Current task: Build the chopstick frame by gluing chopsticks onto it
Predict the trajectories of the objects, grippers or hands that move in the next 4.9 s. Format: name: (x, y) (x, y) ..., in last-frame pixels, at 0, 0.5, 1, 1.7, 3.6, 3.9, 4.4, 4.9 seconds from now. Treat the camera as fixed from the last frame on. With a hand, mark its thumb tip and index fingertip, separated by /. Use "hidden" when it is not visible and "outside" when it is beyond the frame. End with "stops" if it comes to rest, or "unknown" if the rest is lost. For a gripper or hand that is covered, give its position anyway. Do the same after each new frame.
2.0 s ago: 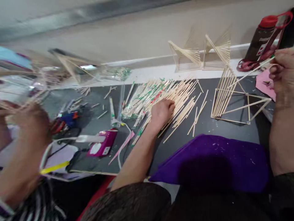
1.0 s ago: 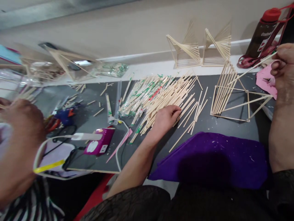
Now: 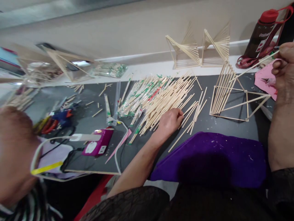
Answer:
wooden chopstick: (254, 66) (263, 69) (247, 87) (238, 91) (208, 128) stops
wooden chopstick: hidden (202, 93) (228, 96) (228, 98) hidden (235, 86) (262, 70) (235, 94)
left hand: (181, 116)/(182, 117) (207, 100)/(203, 105) (231, 107)/(225, 109) (230, 110)/(224, 111) unknown
right hand: (277, 56)/(281, 49) outside (275, 45)/(277, 45) (254, 56)/(260, 53) (199, 99)/(193, 93) (235, 61)/(225, 64) (273, 44)/(275, 46) (242, 74)/(245, 74)

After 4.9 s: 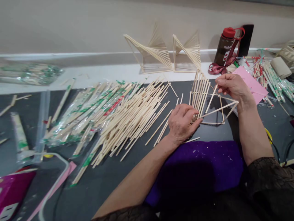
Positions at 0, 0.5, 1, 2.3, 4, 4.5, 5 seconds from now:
wooden chopstick: (211, 101) (208, 102) (206, 102) (205, 101) hidden hidden hidden
left hand: (202, 117)/(198, 114) (201, 117)/(199, 116) (200, 117)/(201, 116) (200, 117)/(201, 117) (150, 132)/(153, 133) (161, 139)/(159, 139) (158, 134)/(157, 136)
right hand: (215, 82)/(217, 82) (211, 86)/(213, 86) (209, 87)/(210, 87) (209, 91)/(211, 85) unknown

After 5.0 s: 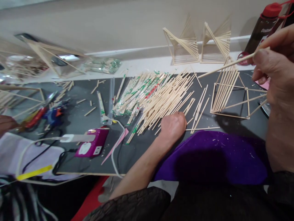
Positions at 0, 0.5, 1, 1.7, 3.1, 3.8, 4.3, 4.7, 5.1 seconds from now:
wooden chopstick: hidden (212, 81) (190, 113) hidden hidden hidden hidden hidden hidden
wooden chopstick: hidden (177, 102) (172, 101) (171, 87) (201, 51) (202, 57) (198, 53) (193, 49) (193, 51)
left hand: (182, 118)/(181, 120) (181, 112)/(179, 115) (179, 109)/(176, 107) (197, 92)/(188, 97) (215, 78)/(203, 82) (218, 80)/(203, 84) (220, 79)/(203, 83) (209, 75)/(201, 78) (212, 75)/(206, 77)

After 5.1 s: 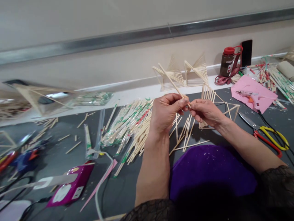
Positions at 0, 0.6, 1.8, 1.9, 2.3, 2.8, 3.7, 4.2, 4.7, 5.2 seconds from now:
wooden chopstick: (174, 85) (176, 84) (185, 86) (184, 86) (178, 84) (186, 86) (187, 87) (187, 86) (171, 79) (229, 90)
left hand: (191, 99)/(187, 101) (190, 100)/(190, 97) (190, 103)/(192, 101) (190, 103)/(192, 100) (188, 99)/(189, 95) (192, 102)/(193, 96) (195, 101)/(194, 96) (194, 101)/(193, 98) (190, 93)/(188, 94) (227, 113)/(227, 113)
right hand: (188, 105)/(191, 110) (187, 104)/(188, 110) (187, 110)/(190, 113) (187, 111)/(191, 114) (188, 105)/(189, 109) (192, 108)/(195, 114) (195, 109)/(196, 113) (194, 107)/(197, 113) (192, 116)/(190, 119) (228, 77)/(226, 81)

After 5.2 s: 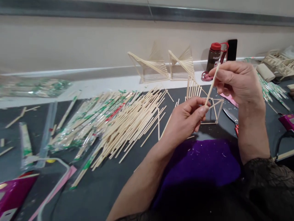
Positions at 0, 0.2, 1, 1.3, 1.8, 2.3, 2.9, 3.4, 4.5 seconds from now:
wooden chopstick: (213, 84) (212, 89) (205, 99) (201, 103) stops
left hand: (211, 108)/(210, 108) (212, 108)/(210, 112) (197, 120)/(196, 116) (196, 118)/(194, 116) (194, 118)/(193, 116) (194, 118)/(194, 117) (194, 118)/(196, 117) stops
right hand: (211, 70)/(209, 75) (210, 69)/(210, 75) (205, 82)/(208, 85) (200, 87)/(204, 89) (199, 88)/(202, 90) (200, 90)/(202, 91) (203, 92)/(203, 92) (202, 93)/(203, 93) (203, 91)/(206, 93)

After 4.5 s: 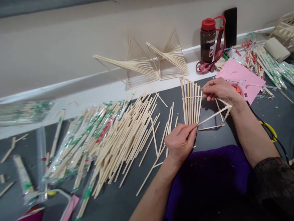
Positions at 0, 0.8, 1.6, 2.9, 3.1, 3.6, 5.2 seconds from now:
wooden chopstick: (200, 107) (201, 108) (203, 101) (205, 145) (197, 151) (196, 145) (180, 148)
wooden chopstick: (154, 137) (154, 137) (154, 137) (154, 137) (154, 137) (154, 137) (148, 122)
left hand: (195, 128)/(197, 125) (189, 127)/(192, 124) (164, 129)/(167, 127) (156, 134)/(159, 131) (161, 137)/(164, 136) (171, 132)/(170, 135) (153, 132)/(154, 136)
right hand: (200, 91)/(204, 92) (200, 91)/(204, 93) (209, 82)/(210, 85) (207, 123)/(208, 129) (194, 130)/(201, 139) (191, 126)/(198, 134) (178, 129)/(180, 138)

